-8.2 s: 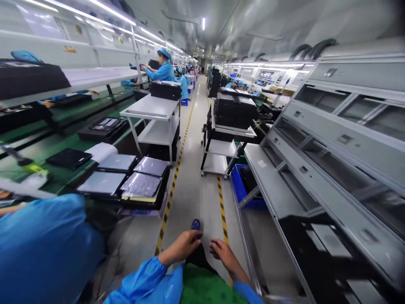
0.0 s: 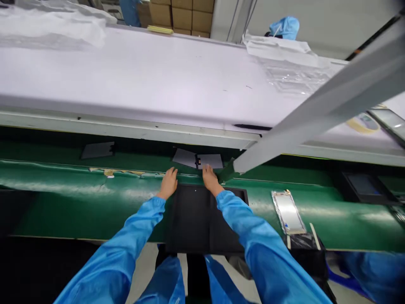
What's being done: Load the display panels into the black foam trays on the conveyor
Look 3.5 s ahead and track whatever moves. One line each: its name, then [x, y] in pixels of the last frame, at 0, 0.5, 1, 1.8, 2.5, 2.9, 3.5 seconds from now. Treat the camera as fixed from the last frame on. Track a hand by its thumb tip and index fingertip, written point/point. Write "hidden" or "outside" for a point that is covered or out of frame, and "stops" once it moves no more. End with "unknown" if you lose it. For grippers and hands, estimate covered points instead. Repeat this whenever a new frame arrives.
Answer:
display panel: [185, 158] [186, 156] [140, 184] hidden hidden hidden hidden
display panel: [210, 160] [210, 160] [153, 194] [167, 252] [237, 224] [236, 218] [206, 212]
display panel: [98, 150] [98, 150] [98, 150] [98, 150] [98, 150] [98, 150] [141, 151]
left hand: [175, 180]/[177, 171] [185, 160]/[190, 158] [139, 200]/[148, 188] [165, 247]/[172, 236] [231, 229]/[228, 222] [228, 229]/[226, 221] [112, 261]/[127, 254]
right hand: [206, 177]/[204, 168] [206, 162]/[206, 158] [164, 206]/[153, 201] [183, 243]/[186, 232] [237, 219]/[237, 213] [229, 224]/[228, 214] [137, 162]/[133, 156]

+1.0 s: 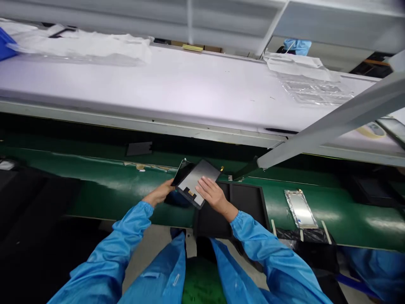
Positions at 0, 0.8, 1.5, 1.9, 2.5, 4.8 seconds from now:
display panel: [199, 182] [209, 229] [258, 214] [258, 208] [235, 200] hidden
display panel: [139, 149] [139, 149] [139, 149] [139, 149] [160, 149] [256, 214]
left hand: [180, 188]/[183, 180] [204, 226]/[206, 219] [251, 218]/[247, 213] [249, 218]/[246, 212] [158, 237]/[166, 234] unknown
right hand: [203, 193]/[195, 188] [217, 224]/[217, 217] [255, 212]/[253, 207] [248, 215]/[246, 207] [166, 159]/[162, 154] [260, 243]/[254, 233]

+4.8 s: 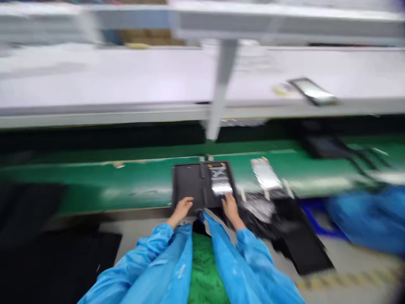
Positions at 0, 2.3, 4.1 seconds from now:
display panel: hidden [38, 144] [192, 181]
right hand: [222, 200]/[219, 194] [58, 138]/[60, 138] unknown

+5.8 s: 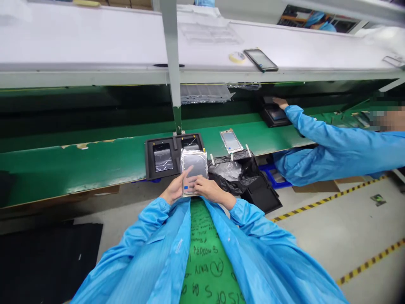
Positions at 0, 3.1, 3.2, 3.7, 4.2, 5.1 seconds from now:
touchscreen glass panel: [194, 171] [222, 170] [223, 166] [267, 103] [266, 58] [262, 60]
right hand: [195, 190]/[197, 191] [235, 160]/[237, 162] [239, 156]/[236, 160] [283, 106]/[282, 99] [289, 41]/[284, 54] [236, 148]/[234, 147]

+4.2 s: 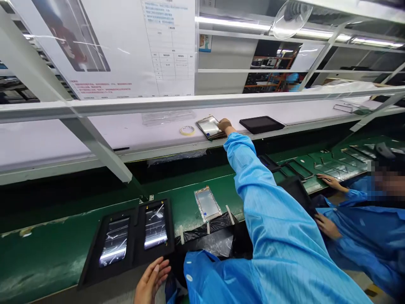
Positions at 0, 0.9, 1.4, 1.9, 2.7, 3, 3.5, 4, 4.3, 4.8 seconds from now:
touchscreen glass panel: [208, 203] [205, 203] [206, 203] [202, 201] [151, 252] [146, 265] [147, 277] [144, 274] [168, 282] outside
clear plastic sleeve: hidden hidden hidden hidden [148, 250] [143, 263] [143, 268] [205, 210] hidden hidden
left hand: [160, 264]/[163, 259] [168, 275]/[166, 273] [156, 279]/[156, 276] [167, 251]/[169, 247] [146, 258]/[153, 264] unknown
right hand: [219, 117]/[221, 125] [206, 215]/[205, 211] [204, 213]/[206, 207] [209, 209]/[209, 203] [151, 300]/[142, 286] outside outside [219, 210]/[215, 206] [190, 241]/[189, 243] [167, 280]/[170, 285]

